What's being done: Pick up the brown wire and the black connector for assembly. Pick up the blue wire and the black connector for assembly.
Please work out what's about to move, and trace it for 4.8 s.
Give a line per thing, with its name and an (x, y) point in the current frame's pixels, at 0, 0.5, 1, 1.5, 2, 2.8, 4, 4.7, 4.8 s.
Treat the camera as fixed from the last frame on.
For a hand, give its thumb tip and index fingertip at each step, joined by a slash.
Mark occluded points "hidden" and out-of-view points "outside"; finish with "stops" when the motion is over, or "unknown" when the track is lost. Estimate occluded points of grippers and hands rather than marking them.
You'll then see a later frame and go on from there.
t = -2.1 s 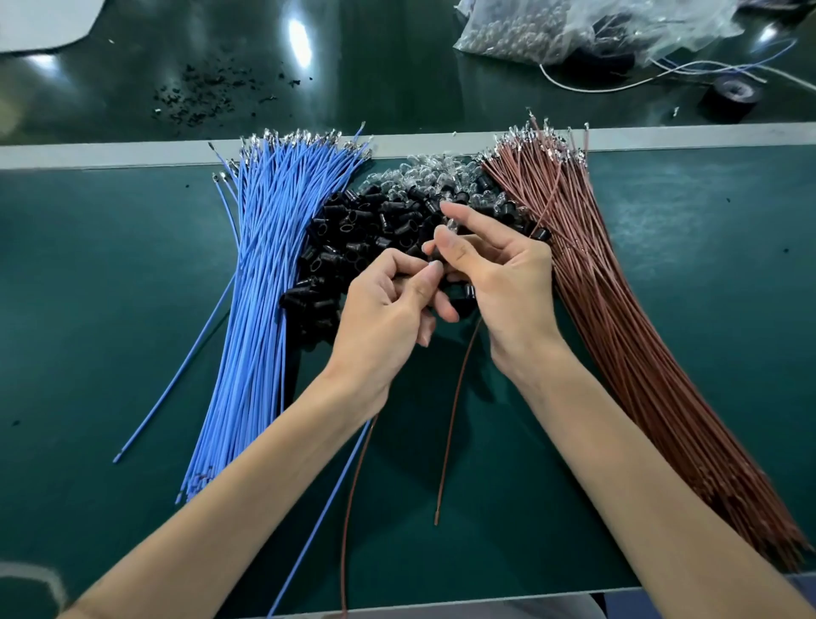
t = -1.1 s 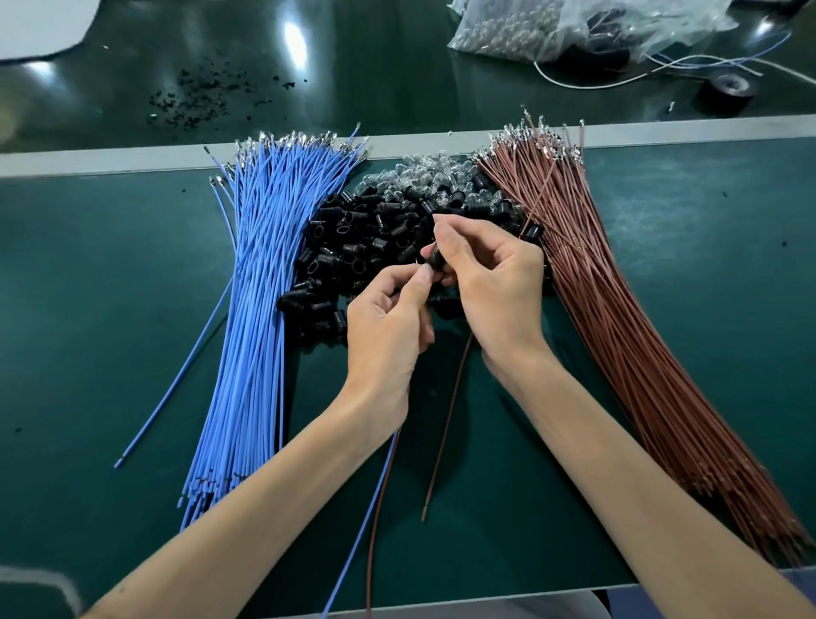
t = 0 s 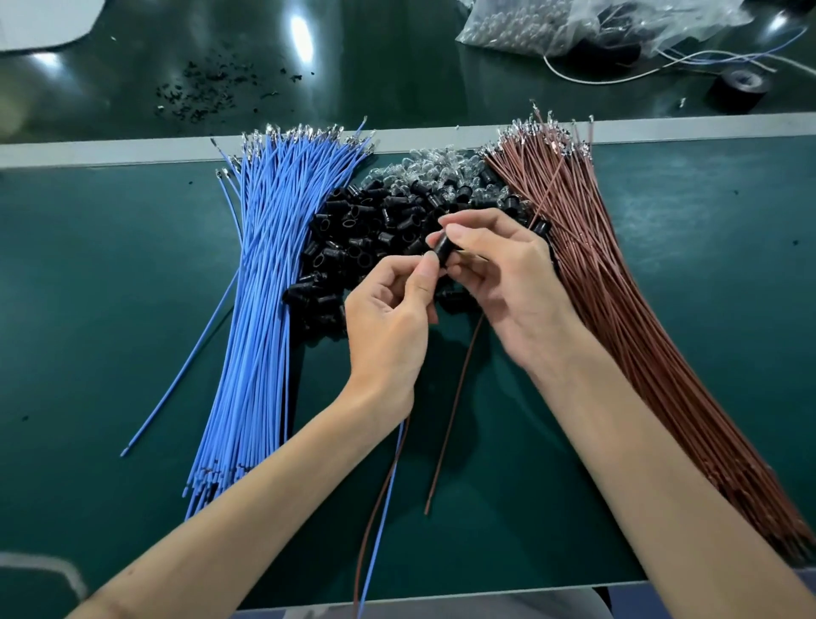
black connector with blue and brown wires: (442, 250) (432, 260) (432, 258) (443, 242) (525, 121) hidden (631, 154) stops
brown wire: (476, 332) (476, 332) (476, 332) (476, 332) (476, 332) (476, 332) (485, 187) (524, 161) (524, 160)
left hand: (429, 254)/(443, 272) (437, 261)/(430, 299) (437, 264)/(409, 297) (430, 255)/(459, 277) (526, 341)/(549, 326) (527, 353)/(533, 330) (433, 219)/(420, 209) (436, 269)/(424, 241) (432, 264)/(418, 243)
right hand: (446, 232)/(442, 220) (449, 249)/(445, 245) (439, 243)/(431, 242) (438, 235)/(446, 213) (521, 99)/(513, 72) (630, 143)/(635, 128) (498, 178)/(501, 159) (499, 165)/(482, 181) (493, 170)/(491, 175)

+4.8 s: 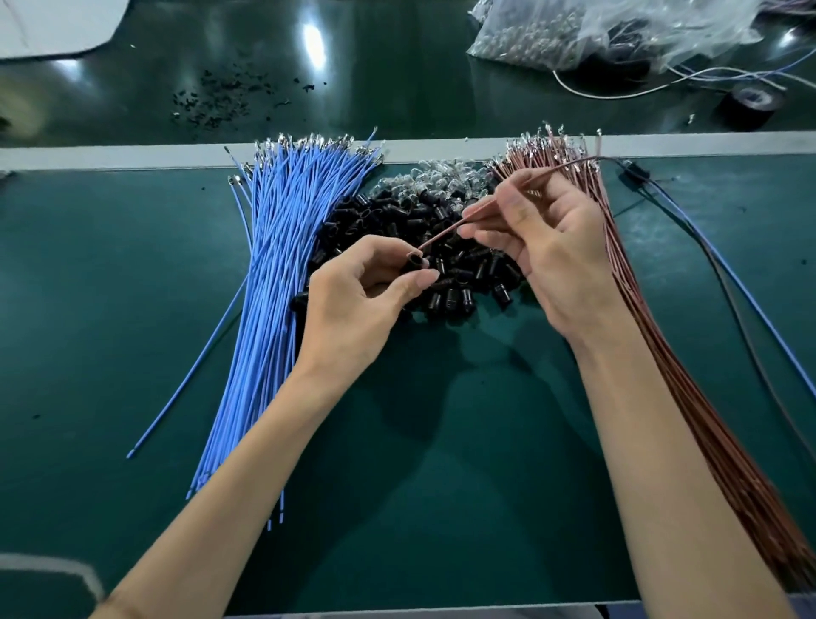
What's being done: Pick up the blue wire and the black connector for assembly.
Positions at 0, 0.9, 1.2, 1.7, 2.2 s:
brown wire: (529, 180) (543, 181) (538, 184) (438, 218) (404, 355)
black connector: (414, 262) (424, 264) (427, 269) (421, 265) (390, 216)
left hand: (436, 276)/(423, 256) (432, 268)/(431, 254) (433, 271)/(431, 266) (427, 244)/(437, 257) (390, 190)/(400, 206)
right hand: (499, 187)/(497, 192) (445, 234)/(452, 228) (508, 178)/(485, 207) (415, 280)/(434, 310) (376, 499)/(414, 490)

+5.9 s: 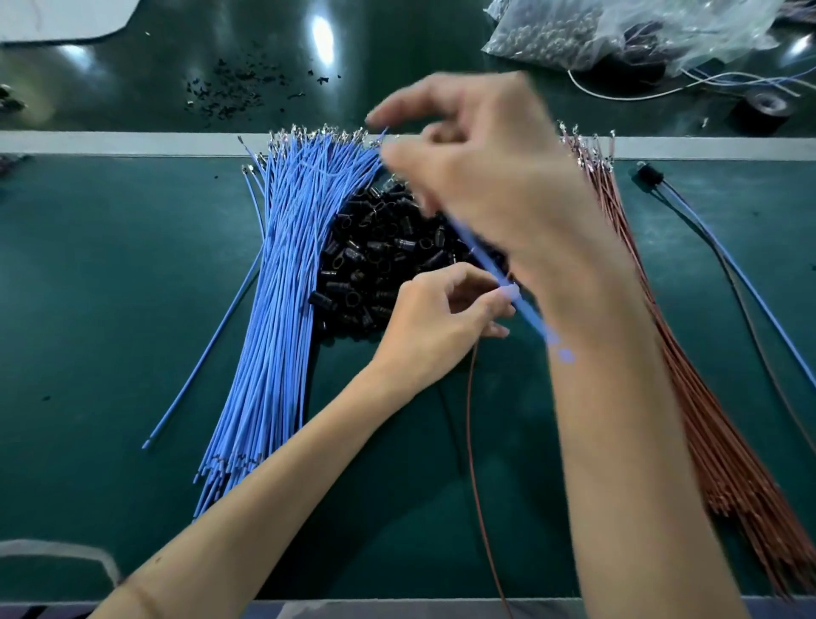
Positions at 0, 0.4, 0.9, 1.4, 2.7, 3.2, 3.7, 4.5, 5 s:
brown wire: (469, 428) (438, 414) (420, 415) (416, 417) (418, 419) (426, 417) (424, 419) (414, 405) (413, 385)
black connector: hidden (464, 265) (452, 270) (452, 269) (454, 270) (459, 266) (461, 269) (446, 263) hidden
blue wire: (478, 253) (538, 133) (586, 119) (563, 121) (524, 163) (519, 166) (521, 172) (489, 155) (487, 153)
left hand: (503, 288)/(506, 297) (472, 262)/(475, 259) (463, 284)/(463, 276) (463, 276)/(465, 272) (461, 275)/(467, 282) (464, 273)/(470, 271) (471, 278)/(476, 278) (450, 267)/(469, 262) (446, 264)/(464, 249)
right hand: (382, 148)/(369, 119) (535, 91)/(516, 107) (580, 108)/(560, 127) (547, 119)/(533, 137) (492, 196)/(494, 195) (485, 198)/(491, 201) (473, 203)/(487, 213) (452, 226)/(455, 212) (454, 224)/(453, 216)

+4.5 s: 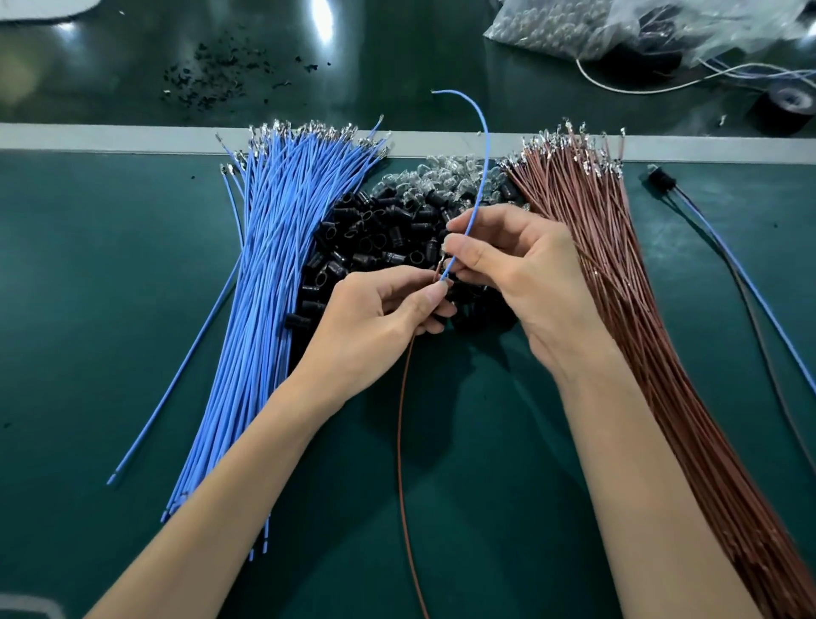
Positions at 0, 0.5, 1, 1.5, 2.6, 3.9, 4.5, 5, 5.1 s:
brown wire: (399, 440) (398, 420) (381, 419) (391, 423) (396, 425) (384, 422) (382, 424) (394, 425) (393, 425)
black connector: (437, 283) hidden hidden hidden (425, 267) (407, 248) (415, 249) (433, 273) (430, 274)
blue wire: (486, 166) (483, 163) (491, 173) (499, 167) (434, 203) (406, 369) (407, 384) (420, 385) (418, 385)
left hand: (441, 288)/(462, 284) (436, 284)/(456, 270) (448, 289)/(458, 257) (450, 286)/(462, 260) (427, 250)/(435, 244) (402, 231)/(415, 226) (412, 233)/(424, 229) (436, 251)/(448, 258) (436, 245)/(444, 255)
right hand: (444, 242)/(447, 229) (446, 239)/(445, 233) (439, 242)/(447, 227) (455, 226)/(460, 219) (404, 314)/(421, 340) (381, 365)/(399, 386) (382, 325)/(392, 330) (402, 308)/(397, 310) (398, 312)/(399, 313)

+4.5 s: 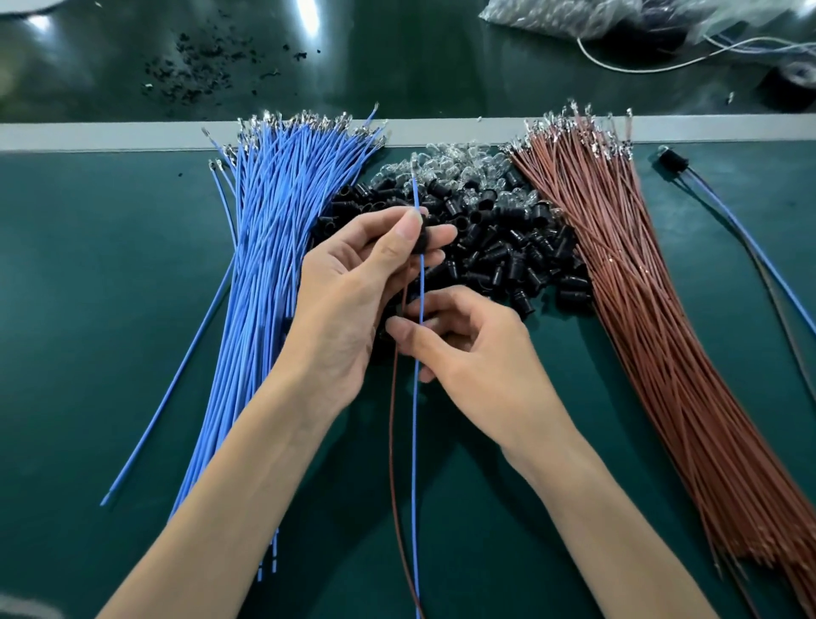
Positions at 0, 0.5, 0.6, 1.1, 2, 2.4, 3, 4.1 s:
brown wire: (391, 428) (404, 428) (403, 429) (378, 413) (450, 279) (453, 275) (458, 268) (456, 275)
black connector: (420, 239) (440, 264) (437, 265) (410, 246) hidden hidden hidden hidden
blue wire: (416, 383) (430, 384) (427, 385) (377, 444) (244, 327) (246, 331) (255, 347) (249, 344)
left hand: (416, 221)/(428, 217) (443, 240)/(455, 247) (442, 233)/(451, 244) (417, 200)/(429, 214) (441, 276)/(440, 301) (453, 272)/(448, 278) (450, 263)/(451, 270) (450, 270)/(457, 282)
right hand: (386, 321)/(397, 327) (406, 302)/(402, 305) (403, 307)/(404, 308) (372, 328)/(371, 332) (465, 270)/(469, 263) (458, 271)/(461, 261) (468, 278)/(487, 248) (465, 261)/(469, 254)

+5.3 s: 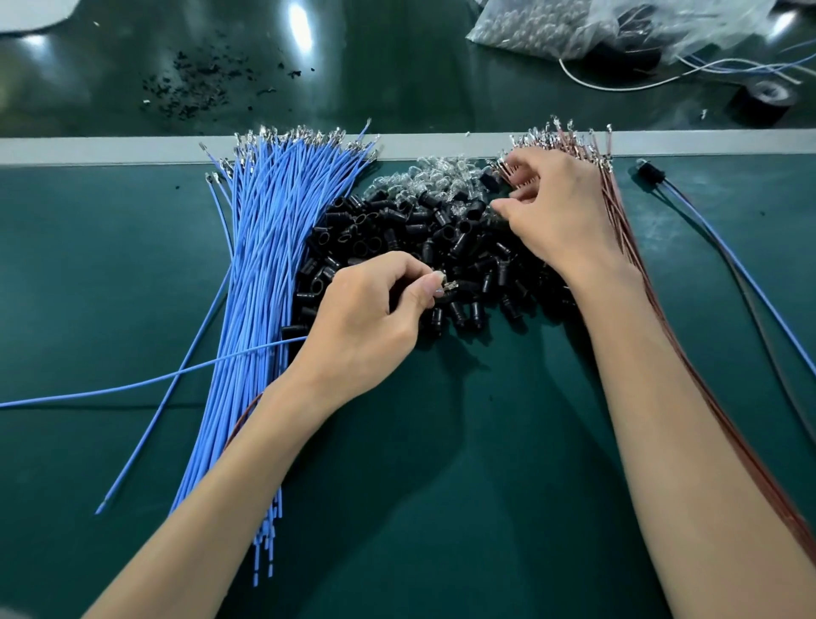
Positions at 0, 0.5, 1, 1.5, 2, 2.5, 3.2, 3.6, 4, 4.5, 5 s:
brown wire: (249, 411) (247, 416) (247, 415) (310, 368) (369, 323) (426, 281) (429, 282) (429, 283) (430, 283) (431, 274) hidden
small clear bulb: hidden hidden (505, 174) (464, 250) (463, 265) (462, 279) (454, 281) (455, 281) (455, 282) (454, 275) (456, 274)
left hand: (434, 273)/(438, 295) (436, 277)/(438, 298) (436, 274)/(438, 295) (446, 278)/(450, 297) (444, 276)/(448, 291) (441, 283)/(442, 295) (447, 285)/(446, 292) (448, 286)/(442, 288) (446, 283)/(439, 285) (445, 275)/(443, 265) (441, 279)/(433, 273)
right hand: (490, 202)/(498, 166) (487, 219)/(485, 211) (511, 167)/(505, 168) (464, 253)/(462, 238) (449, 286)/(450, 283) (465, 281)/(457, 261) (448, 292)/(447, 259) (447, 289)/(451, 265) (449, 292)/(452, 276) (452, 280)/(452, 266) (456, 272)/(462, 256)

